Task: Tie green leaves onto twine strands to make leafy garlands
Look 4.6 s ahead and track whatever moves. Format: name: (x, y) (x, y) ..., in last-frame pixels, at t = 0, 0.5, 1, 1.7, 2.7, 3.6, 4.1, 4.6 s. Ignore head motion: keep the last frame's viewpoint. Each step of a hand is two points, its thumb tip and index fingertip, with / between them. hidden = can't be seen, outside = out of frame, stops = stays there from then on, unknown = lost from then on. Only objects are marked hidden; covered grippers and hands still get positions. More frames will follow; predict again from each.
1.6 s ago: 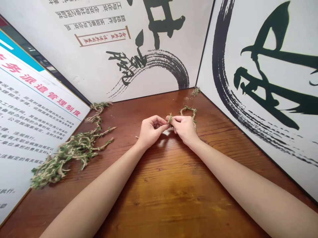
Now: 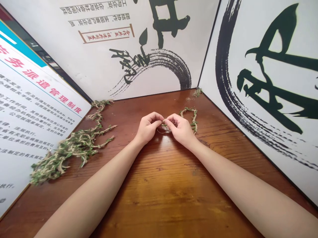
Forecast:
left hand: (163, 121)/(162, 121) (166, 118)/(164, 123) (172, 121)/(165, 126) (162, 119)/(156, 123) (156, 118)/(153, 124) (148, 113)/(146, 121) (144, 111)/(143, 120) (140, 110)/(141, 119)

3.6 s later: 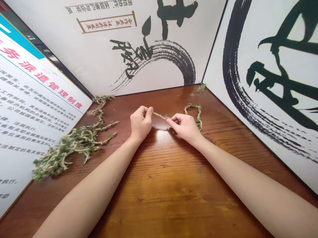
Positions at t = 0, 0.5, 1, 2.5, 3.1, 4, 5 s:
leafy twine strand: (186, 108) (186, 107) (187, 107) (190, 107) (193, 106) (190, 105) (191, 103)
left hand: (152, 108)/(149, 117) (148, 106)/(146, 116) (143, 105)/(144, 115) (167, 121)/(166, 124) (166, 119)/(164, 124) (168, 122)/(168, 126) (170, 121)/(171, 122)
right hand: (166, 121)/(169, 126) (166, 119)/(171, 126) (167, 120)/(171, 126) (171, 126)/(164, 106) (174, 122)/(170, 117) (169, 117)/(168, 123) (173, 113)/(171, 120)

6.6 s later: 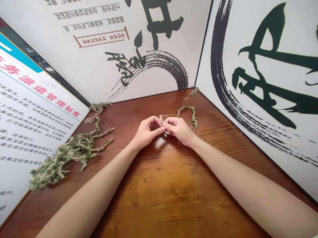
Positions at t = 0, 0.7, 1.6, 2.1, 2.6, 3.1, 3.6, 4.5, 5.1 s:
left hand: (167, 129)/(161, 127) (167, 127)/(161, 127) (161, 125)/(164, 128) (160, 126)/(167, 125) (160, 125)/(162, 126) (164, 126)/(164, 125) (163, 124)/(164, 125) (165, 125)/(167, 124) (162, 124)/(164, 125)
right hand: (160, 125)/(166, 129) (161, 122)/(165, 127) (164, 122)/(166, 128) (167, 125)/(168, 130) (163, 125)/(164, 124) (165, 124)/(165, 123) (166, 125)/(163, 126) (166, 125)/(167, 126) (166, 124)/(167, 128)

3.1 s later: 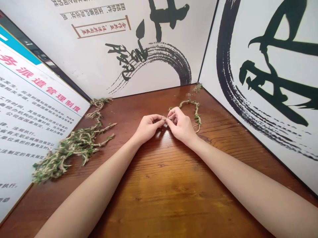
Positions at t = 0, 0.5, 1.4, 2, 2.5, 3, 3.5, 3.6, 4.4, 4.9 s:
left hand: (166, 122)/(167, 121) (165, 120)/(166, 121) (168, 121)/(170, 120) (164, 120)/(166, 121) (168, 119)/(166, 120) (165, 120)/(163, 123) (165, 121)/(161, 122) (163, 121)/(161, 121) (164, 122)/(164, 120) (158, 114)/(157, 124)

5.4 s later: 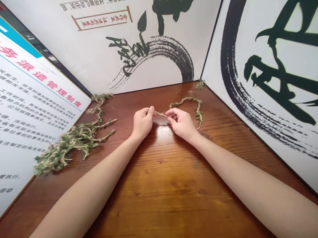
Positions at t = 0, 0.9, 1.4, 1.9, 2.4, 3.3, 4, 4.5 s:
left hand: (153, 107)/(153, 117) (165, 116)/(166, 119) (162, 116)/(164, 115) (156, 114)/(158, 113) (164, 121)/(169, 111) (163, 115)/(162, 123) (164, 111)/(161, 116) (166, 117)/(167, 123)
right hand: (168, 119)/(165, 116) (175, 118)/(170, 105) (169, 117)/(165, 118) (170, 118)/(166, 117) (169, 119)/(167, 114) (169, 115)/(165, 117) (162, 118)/(162, 122) (165, 115)/(162, 114)

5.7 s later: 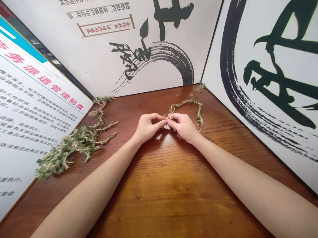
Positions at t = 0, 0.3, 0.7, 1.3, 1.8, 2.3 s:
leafy twine strand: (183, 102) (183, 102) (183, 102) (181, 104) (178, 109) (107, 127)
left hand: (169, 122)/(166, 122) (168, 121)/(167, 119) (165, 114)/(164, 116) (143, 105)/(146, 108) (152, 110)/(150, 116) (84, 116)/(67, 121)
right hand: (166, 121)/(169, 125) (165, 121)/(163, 122) (164, 121)/(161, 118) (167, 120)/(164, 119) (170, 118)/(166, 119) (169, 120)/(165, 121)

